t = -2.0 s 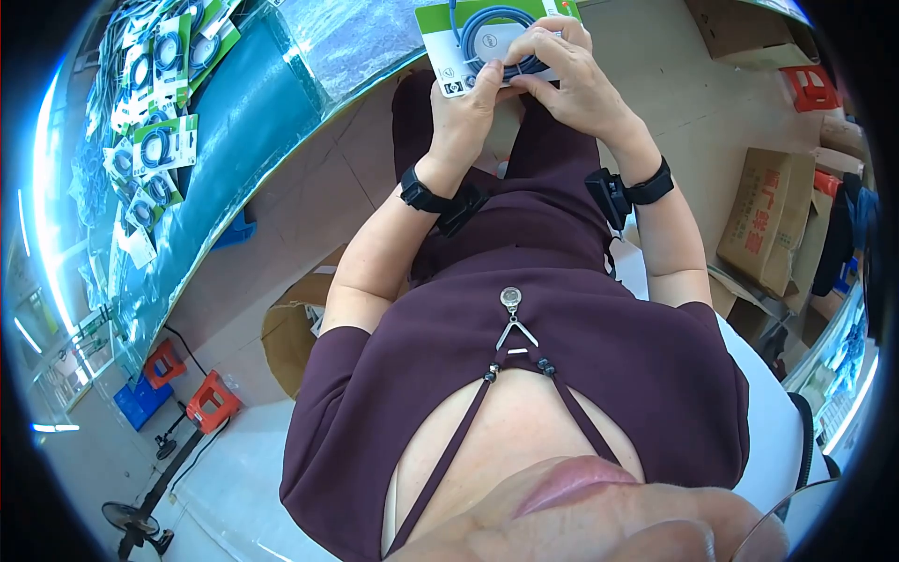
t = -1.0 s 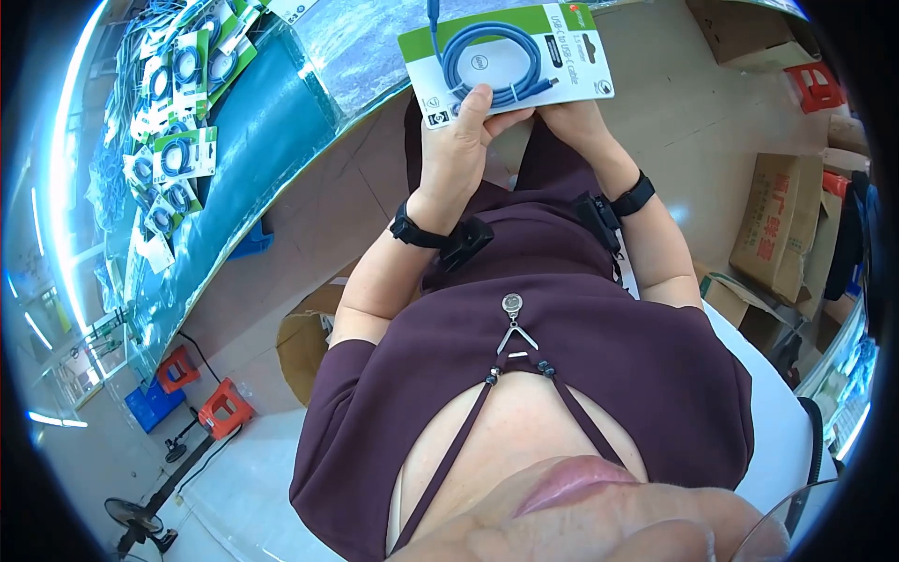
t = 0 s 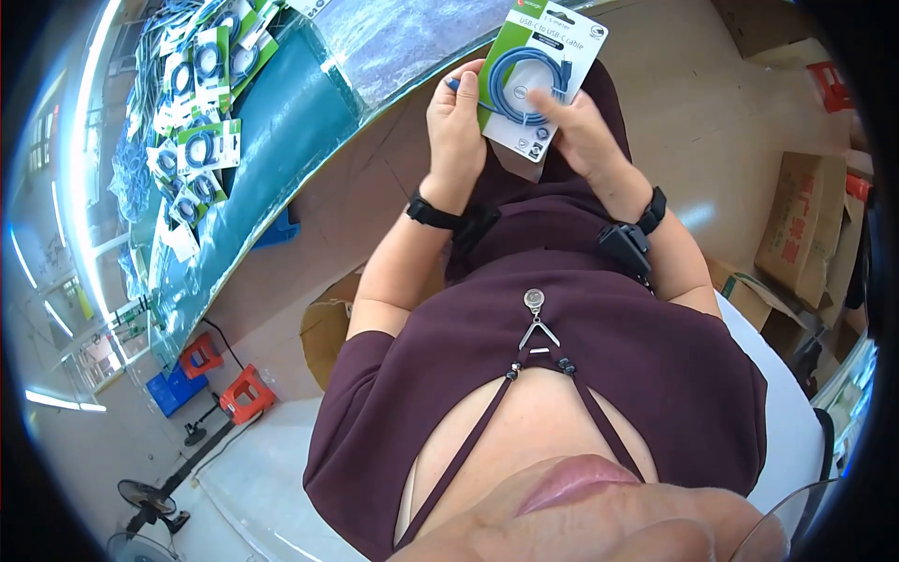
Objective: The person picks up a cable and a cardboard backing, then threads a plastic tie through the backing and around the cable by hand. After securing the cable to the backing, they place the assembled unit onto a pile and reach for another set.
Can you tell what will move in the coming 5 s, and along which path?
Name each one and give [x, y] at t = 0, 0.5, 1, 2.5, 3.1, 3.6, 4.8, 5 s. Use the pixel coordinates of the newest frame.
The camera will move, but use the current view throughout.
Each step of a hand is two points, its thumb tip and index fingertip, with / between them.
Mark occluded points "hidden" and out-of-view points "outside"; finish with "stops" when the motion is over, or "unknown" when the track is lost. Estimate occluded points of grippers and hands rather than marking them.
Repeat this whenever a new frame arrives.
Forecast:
green and white backing card: [538, 79] [545, 67] [558, 73] [538, 117] [552, 107] [538, 86] [563, 133] [565, 127]
coiled blue USB cable: [525, 86] [547, 73] [558, 80] [541, 122] [558, 108] [555, 81] [570, 120] [573, 120]
left hand: [466, 73]/[480, 63] [512, 120]/[521, 137] [506, 101]/[516, 76] [509, 115]/[513, 111] [528, 105]/[535, 103] [530, 99]/[535, 82] [571, 147]/[570, 138] [572, 153]/[569, 145]
right hand: [549, 70]/[529, 66] [561, 61]/[552, 55] [569, 66]/[562, 57] [550, 124]/[545, 110] [584, 91]/[583, 62] [567, 116]/[552, 89] [572, 111]/[577, 120] [576, 111]/[575, 126]

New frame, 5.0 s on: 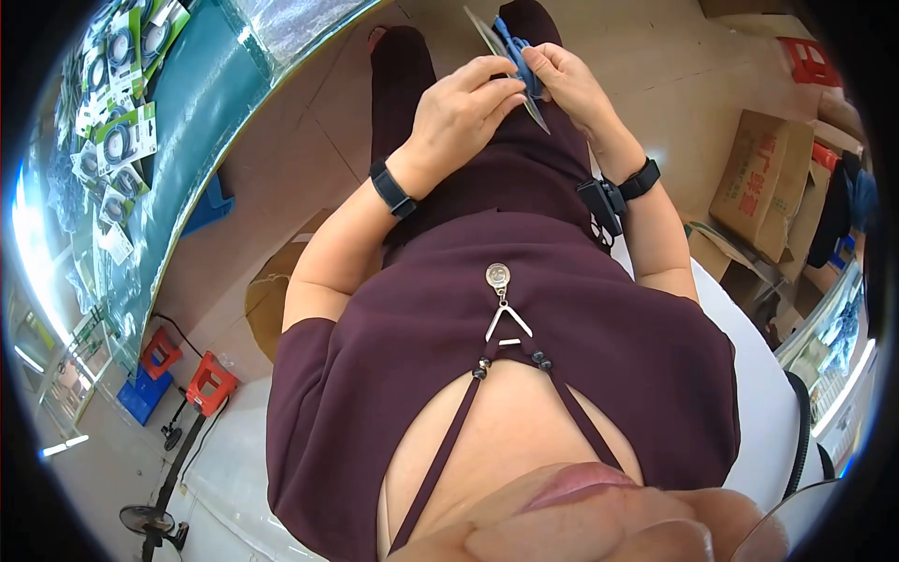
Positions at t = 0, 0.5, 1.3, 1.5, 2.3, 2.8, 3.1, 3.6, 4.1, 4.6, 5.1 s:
green and white backing card: [508, 69] [492, 77] [475, 95] [478, 88] [474, 30] [472, 35] [460, 9] outside outside outside outside
coiled blue USB cable: [518, 60] [508, 65] [487, 66] [486, 64] [494, 30] [505, 22] [492, 3] outside outside outside outside
left hand: [516, 98]/[513, 88] [493, 84]/[495, 85] [478, 70]/[482, 79] [450, 91]/[447, 98] [456, 43]/[462, 28] [476, 53]/[475, 31] [467, 31]/[463, 12] [482, 14]/outside outside outside [465, 3]/outside
right hand: [522, 52]/[520, 69] [503, 60]/[509, 70] [494, 89]/[500, 83] [506, 80]/[505, 72] [507, 63]/[493, 40] [508, 51]/[491, 37] [503, 18]/outside outside outside [501, 3]/outside outside

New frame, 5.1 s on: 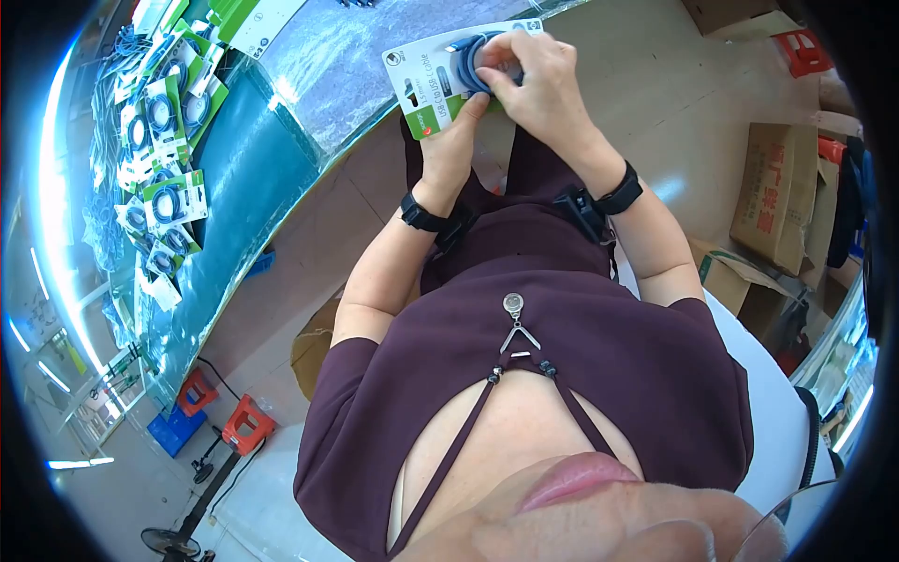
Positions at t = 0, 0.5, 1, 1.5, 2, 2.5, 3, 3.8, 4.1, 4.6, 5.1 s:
green and white backing card: [466, 74] [460, 80] [461, 82] [444, 69] [430, 74] [448, 45] [450, 18] [466, 16] [470, 14] [478, 26] [462, 35]
coiled blue USB cable: [490, 65] [483, 67] [483, 72] [465, 57] [449, 64] [459, 32] [445, 5] [460, 6] [465, 6] [476, 13] [475, 20]
white plastic zip tie: hidden hidden hidden hidden hidden outside [516, 27] [490, 56] [489, 56] [486, 65] [484, 73]
left hand: [481, 98]/[467, 77] [475, 99]/[463, 82] [467, 97]/[459, 82] [442, 88]/[427, 65] [423, 89]/[413, 67] [429, 61]/[429, 45] [417, 38]/[427, 28] [426, 38]/[447, 30] [429, 41]/[453, 36] [441, 47]/[458, 39] [451, 54]/[467, 47]
right hand: [491, 72]/[492, 54] [480, 77]/[484, 58] [510, 70]/[518, 56] outside outside outside [544, 14]/[539, 11] [505, 57]/[503, 48] [504, 59]/[503, 53] [501, 59]/[503, 44] [513, 66]/[508, 48]

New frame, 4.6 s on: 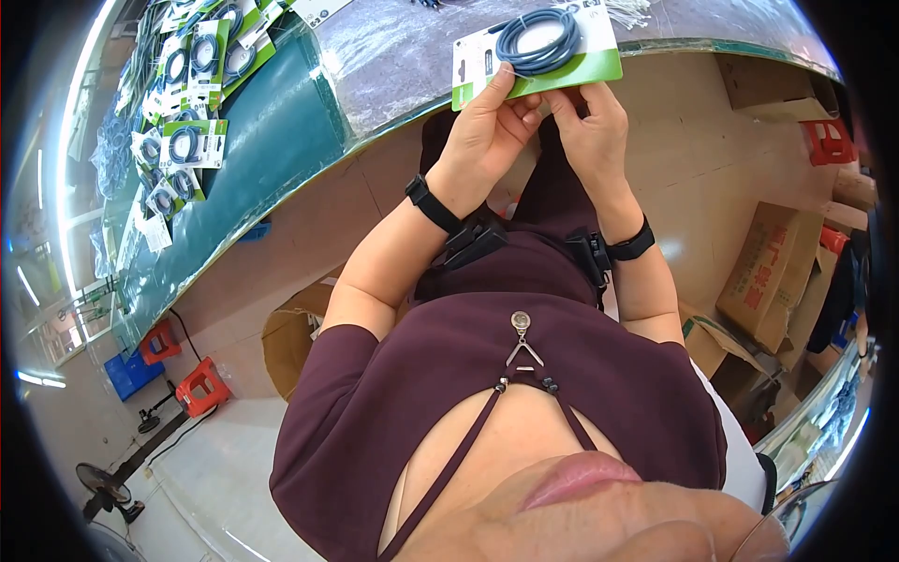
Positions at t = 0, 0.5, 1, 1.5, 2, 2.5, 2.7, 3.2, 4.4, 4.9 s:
green and white backing card: [535, 55] [519, 59] [507, 60] [506, 67] [507, 67] [510, 64] [509, 66] [557, 128] [588, 185] [558, 147]
coiled blue USB cable: [537, 42] [534, 48] [530, 51] [528, 63] [531, 61] [534, 59] [536, 63] [597, 131] hidden hidden
white plastic zip tie: [532, 92] [527, 99] [522, 105] [525, 117] [521, 111] [533, 96] [538, 90] [552, 73] hidden hidden
left hand: [497, 64]/[514, 62] [504, 73]/[519, 71] [501, 78]/[510, 68] [503, 88]/[508, 72] [498, 86]/[504, 74] [490, 87]/[508, 69] [494, 93]/[505, 73] [542, 141]/[546, 109] [540, 158]/[562, 143] [525, 139]/[538, 113]
right hand: [547, 90]/[552, 76] [555, 99]/[555, 81] [573, 94]/[571, 79] [555, 100]/[542, 84] [544, 117]/[534, 110] [548, 113]/[548, 110] [548, 118]/[549, 114] [551, 132]/[553, 127] [533, 190]/[532, 161] [555, 176]/[560, 154]

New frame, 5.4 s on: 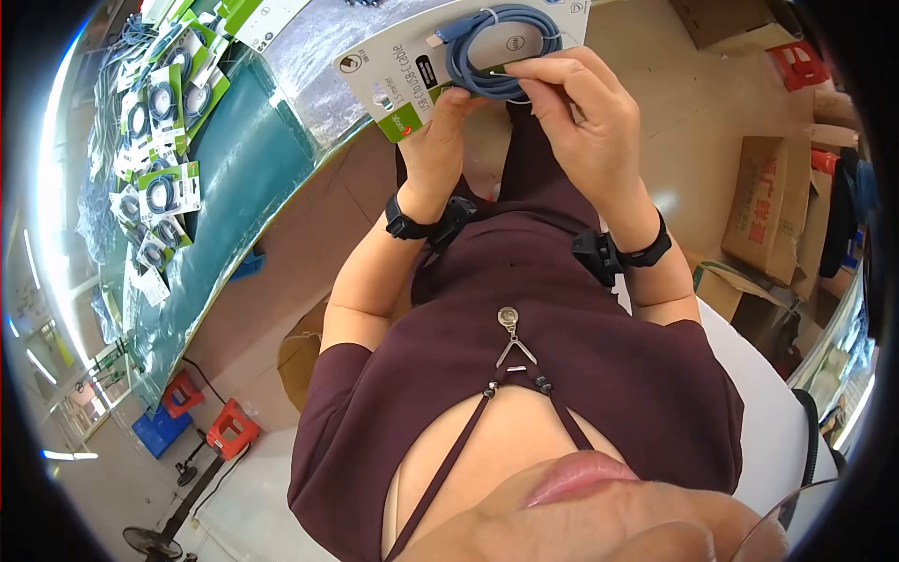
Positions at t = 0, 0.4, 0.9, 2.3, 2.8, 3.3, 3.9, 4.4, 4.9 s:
green and white backing card: [464, 59] [459, 60] [455, 62] [463, 64] [488, 69] [476, 67] [481, 66] [476, 64] [469, 69]
coiled blue USB cable: [503, 51] [491, 54] [490, 53] [494, 58] [506, 64] [502, 65] [508, 64] [500, 65] [489, 67]
white plastic zip tie: [503, 70] [497, 98] [498, 97] [500, 105] [506, 107] [499, 97] [505, 93] [495, 94] [481, 93]
left hand: [456, 89]/[453, 63] [447, 82]/[448, 57] [452, 84]/[449, 60] [457, 88]/[454, 66] [456, 88]/[476, 70] [459, 84]/[464, 63] [468, 84]/[470, 62] [505, 99]/[488, 77] [482, 98]/[476, 81]
right hand: [531, 80]/[528, 67] [503, 81]/[500, 74] [515, 85]/[514, 78] [511, 71]/[509, 68] [517, 84]/[520, 52] [576, 70]/[571, 34] [520, 68]/[553, 34] [515, 69]/[544, 45] [549, 67]/[543, 48]

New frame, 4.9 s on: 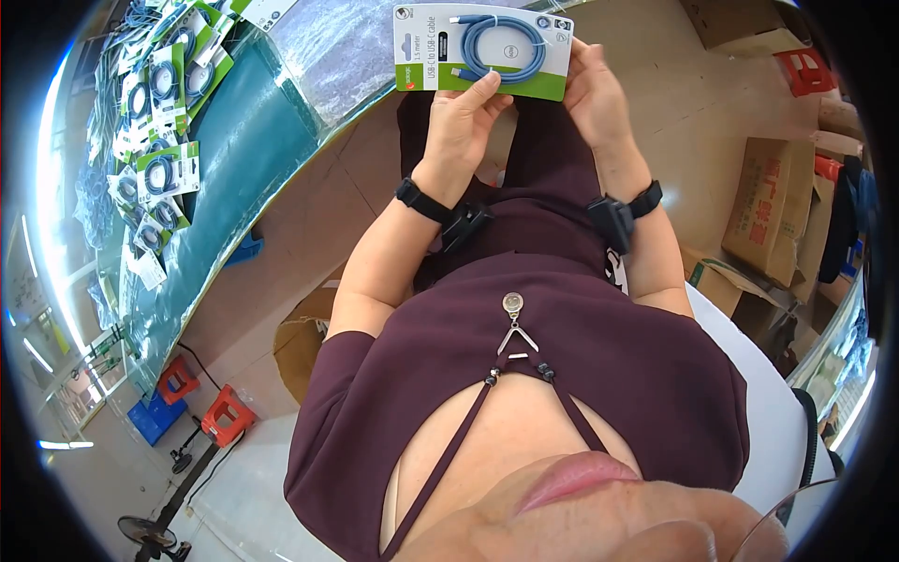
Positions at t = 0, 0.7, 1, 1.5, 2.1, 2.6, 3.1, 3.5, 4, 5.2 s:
green and white backing card: [482, 51] [509, 78] [488, 59] [486, 48] [478, 51] [468, 59] [464, 77] [468, 77] [485, 72] [445, 53]
coiled blue USB cable: [503, 49] [528, 80] [510, 70] [510, 58] [500, 62] [483, 77] [480, 90] [482, 90] [496, 85] hidden
white plastic zip tie: [493, 74] [510, 107] hidden hidden hidden hidden hidden hidden hidden hidden
white plastic zip tie: hidden hidden hidden hidden hidden outside outside outside [574, 12] [476, 62]
left hand: [494, 79]/[488, 62] [508, 102]/[509, 82] [484, 87]/[479, 66] [489, 72]/[478, 56] [471, 74]/[466, 62] [476, 101]/[475, 86] [473, 114]/[469, 92] [476, 113]/[472, 94] [488, 108]/[485, 90] [451, 77]/[453, 72]
right hand: [563, 52]/[556, 34] [524, 96]/[512, 65] [534, 75]/[531, 50] [523, 64]/[540, 43] [544, 73]/[551, 53] [531, 64]/[524, 50] [564, 3]/outside [553, 14]/[552, 3] [584, 26]/[587, 21] [500, 70]/[496, 60]

